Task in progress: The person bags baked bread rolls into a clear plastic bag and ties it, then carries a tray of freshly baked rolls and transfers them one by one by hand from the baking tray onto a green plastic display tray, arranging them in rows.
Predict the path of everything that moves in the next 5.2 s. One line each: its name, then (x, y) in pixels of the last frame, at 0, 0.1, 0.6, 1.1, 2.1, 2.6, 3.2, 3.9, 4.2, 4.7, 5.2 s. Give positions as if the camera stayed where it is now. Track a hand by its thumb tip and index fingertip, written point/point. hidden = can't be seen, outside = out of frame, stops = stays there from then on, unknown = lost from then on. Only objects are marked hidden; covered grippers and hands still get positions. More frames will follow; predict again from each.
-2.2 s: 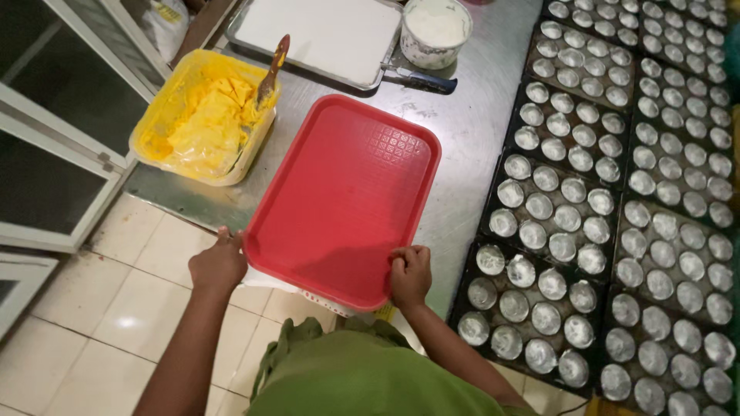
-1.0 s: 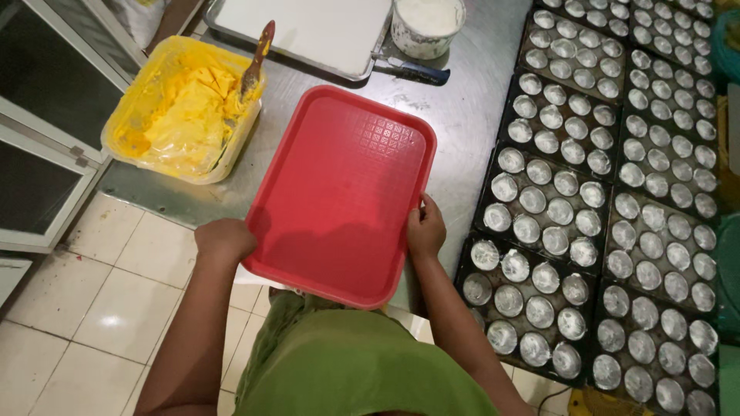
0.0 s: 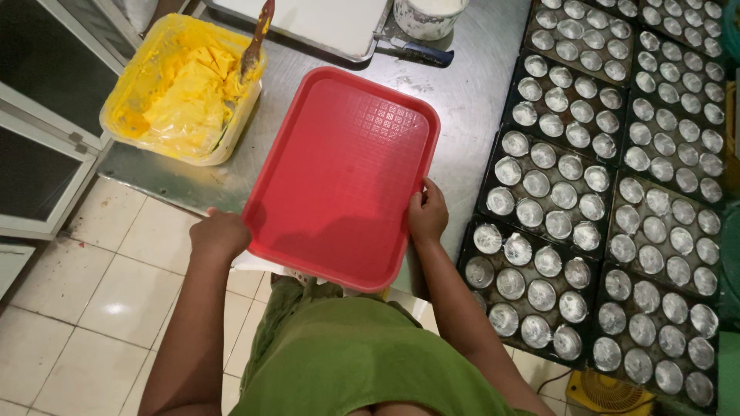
red plastic tray: (342, 178) (343, 178) (355, 173) (359, 175) hidden hidden hidden hidden hidden hidden hidden
left hand: (236, 228)/(234, 225) (235, 228)/(233, 224) (276, 250)/(287, 239) (288, 251)/(293, 226) outside outside outside outside outside outside outside
right hand: (418, 190)/(425, 174) (418, 190)/(426, 173) (426, 155)/(430, 138) (427, 157)/(430, 139) outside outside outside unknown

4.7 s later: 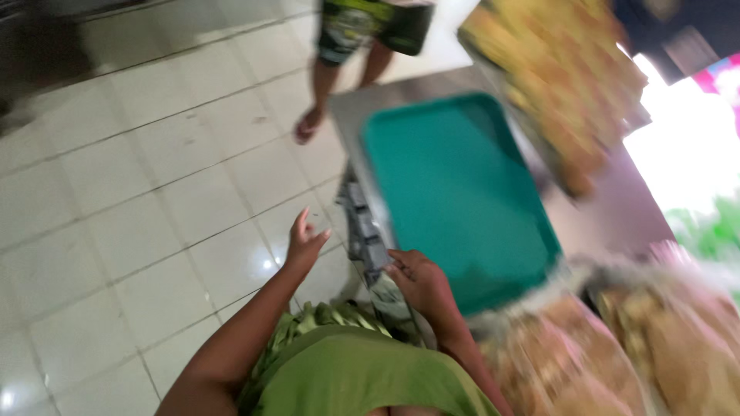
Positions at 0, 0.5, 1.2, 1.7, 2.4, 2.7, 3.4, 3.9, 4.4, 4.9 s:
green plastic tray: (460, 202) (460, 202) (460, 202) (460, 202) (460, 202) (460, 202) (460, 202) (460, 202) (438, 219) (449, 202)
white plastic dough scraper: hidden hidden hidden outside outside outside (270, 99) (320, 211) (396, 256) (424, 214)
left hand: (334, 224)/(309, 199) (108, 361)/(103, 360) (72, 314)/(77, 308) outside outside outside (114, 40)/(145, 40) (289, 89)/(305, 94) (339, 172)/(347, 176) (401, 102)/(412, 111)
right hand: (390, 269)/(393, 251) (277, 220)/(282, 202) outside outside outside outside (259, 95)/(275, 98) (309, 218)/(324, 226) (383, 254)/(402, 269) (429, 218)/(441, 232)

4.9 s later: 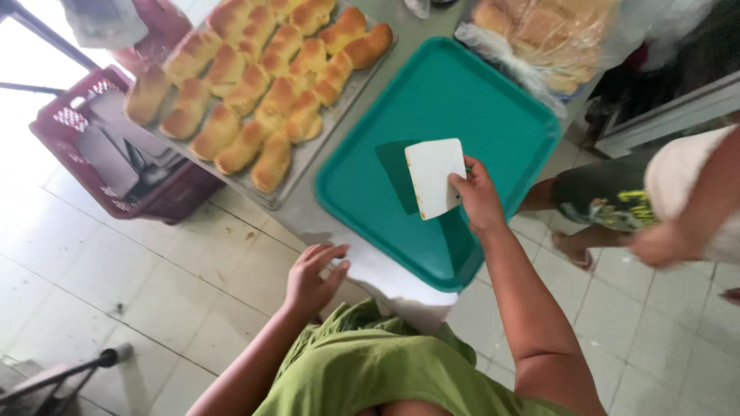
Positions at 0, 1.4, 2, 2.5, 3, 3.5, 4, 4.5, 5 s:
white plastic dough scraper: (436, 178) (409, 63) (386, 98) (368, 97) (374, 110) (398, 108) (382, 62) (357, 58) (354, 72)
metal baking tray of bread rolls: (261, 87) (264, 115) (249, 121) (250, 123) stops
left hand: (344, 267)/(343, 250) (146, 162)/(146, 143) (128, 155)/(132, 132) (127, 160)/(130, 139) (122, 157)/(127, 139) (124, 160)/(131, 140) (121, 156)/(128, 137) stops
right hand: (452, 171)/(454, 153) (413, 47)/(415, 37) (385, 88)/(391, 92) (376, 90)/(377, 93) (381, 108)/(382, 108) (411, 90)/(415, 89) (383, 51)/(390, 47) (355, 44)/(357, 43) (352, 58)/(354, 60)

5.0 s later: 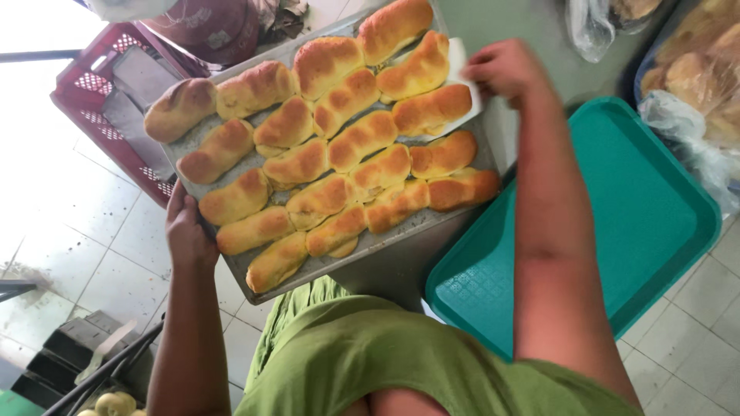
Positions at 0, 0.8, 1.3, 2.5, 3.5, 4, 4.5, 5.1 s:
white plastic dough scraper: (458, 83) (463, 21) (446, 14) (566, 66) (405, 316) (338, 315) (347, 275) (430, 241)
metal baking tray of bread rolls: (324, 146) (327, 150) (322, 149) (335, 133) (347, 165) (353, 155) (334, 132) (318, 132)
left hand: (188, 194)/(191, 168) (192, 198)/(192, 175) (190, 195)/(189, 171) (212, 188)/(216, 175) (213, 166)/(218, 174) outside outside (134, 134)/(153, 144)
right hand: (463, 70)/(463, 69) outside outside (633, 89)/(643, 65) (406, 342)/(437, 327) (342, 340)/(346, 325) (355, 300)/(352, 294) (447, 252)/(441, 252)

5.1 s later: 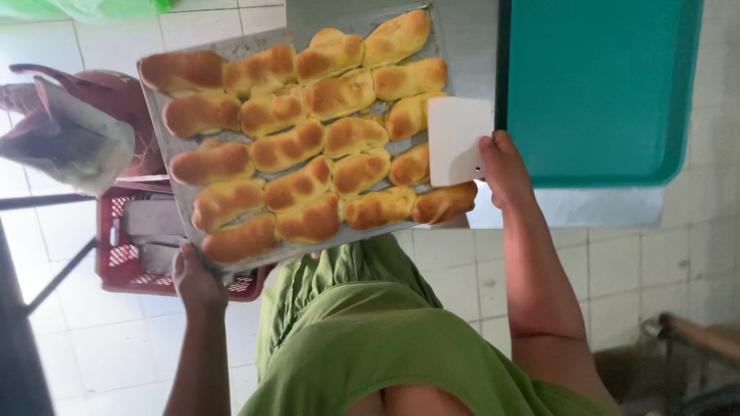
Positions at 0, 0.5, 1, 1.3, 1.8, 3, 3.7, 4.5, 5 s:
white plastic dough scraper: (460, 141) outside outside (397, 11) (447, 23) (432, 81) (474, 80) (447, 121) (500, 101)
metal baking tray of bread rolls: (306, 139) (332, 153) (325, 162) (321, 163) (317, 158) (317, 155) (310, 154) (317, 151) (305, 148)
left hand: (187, 250)/(205, 247) (180, 175)/(204, 163) (174, 167)/(186, 156) (170, 165)/(184, 153) (169, 167)/(182, 152) (174, 166)/(186, 152) (163, 174)/(178, 160) (169, 166)/(181, 150) (150, 157)/(168, 143)
right hand: (481, 137)/(476, 141) outside outside (423, 5)/outside (463, 3)/outside (449, 69)/(451, 59) (490, 65)/(491, 55) (454, 103)/(457, 96) (524, 85)/(529, 75)

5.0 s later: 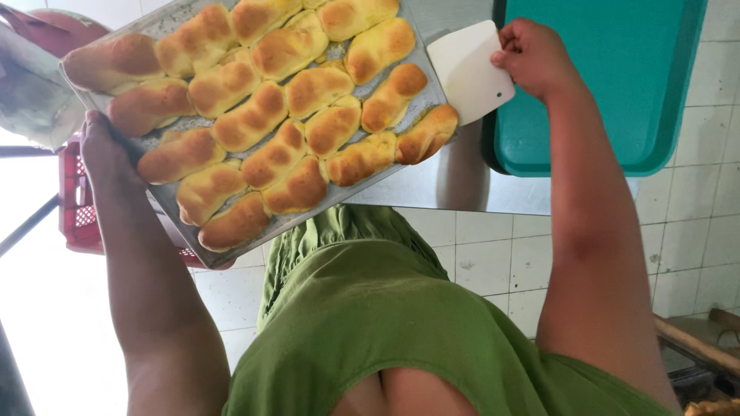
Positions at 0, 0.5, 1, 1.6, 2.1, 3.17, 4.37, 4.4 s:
white plastic dough scraper: (471, 72) (474, 104) (469, 141) (426, 151) (415, 158) (372, 163) outside outside
metal baking tray of bread rolls: (266, 110) (262, 111) (265, 111) (272, 104) (279, 97) (281, 90) (253, 76) (253, 76)
left hand: (86, 106)/(109, 93) (82, 100)/(105, 85) (90, 104)/(113, 92) (106, 119)/(138, 98) (115, 123)/(145, 99) (124, 131)/(152, 103) (114, 86)/(103, 62) (138, 75)/(122, 51)
right hand: (495, 55)/(501, 44) (493, 87)/(496, 81) (476, 144)/(482, 137) (449, 142)/(458, 139) (424, 143)/(428, 138) (387, 168)/(407, 151) outside outside

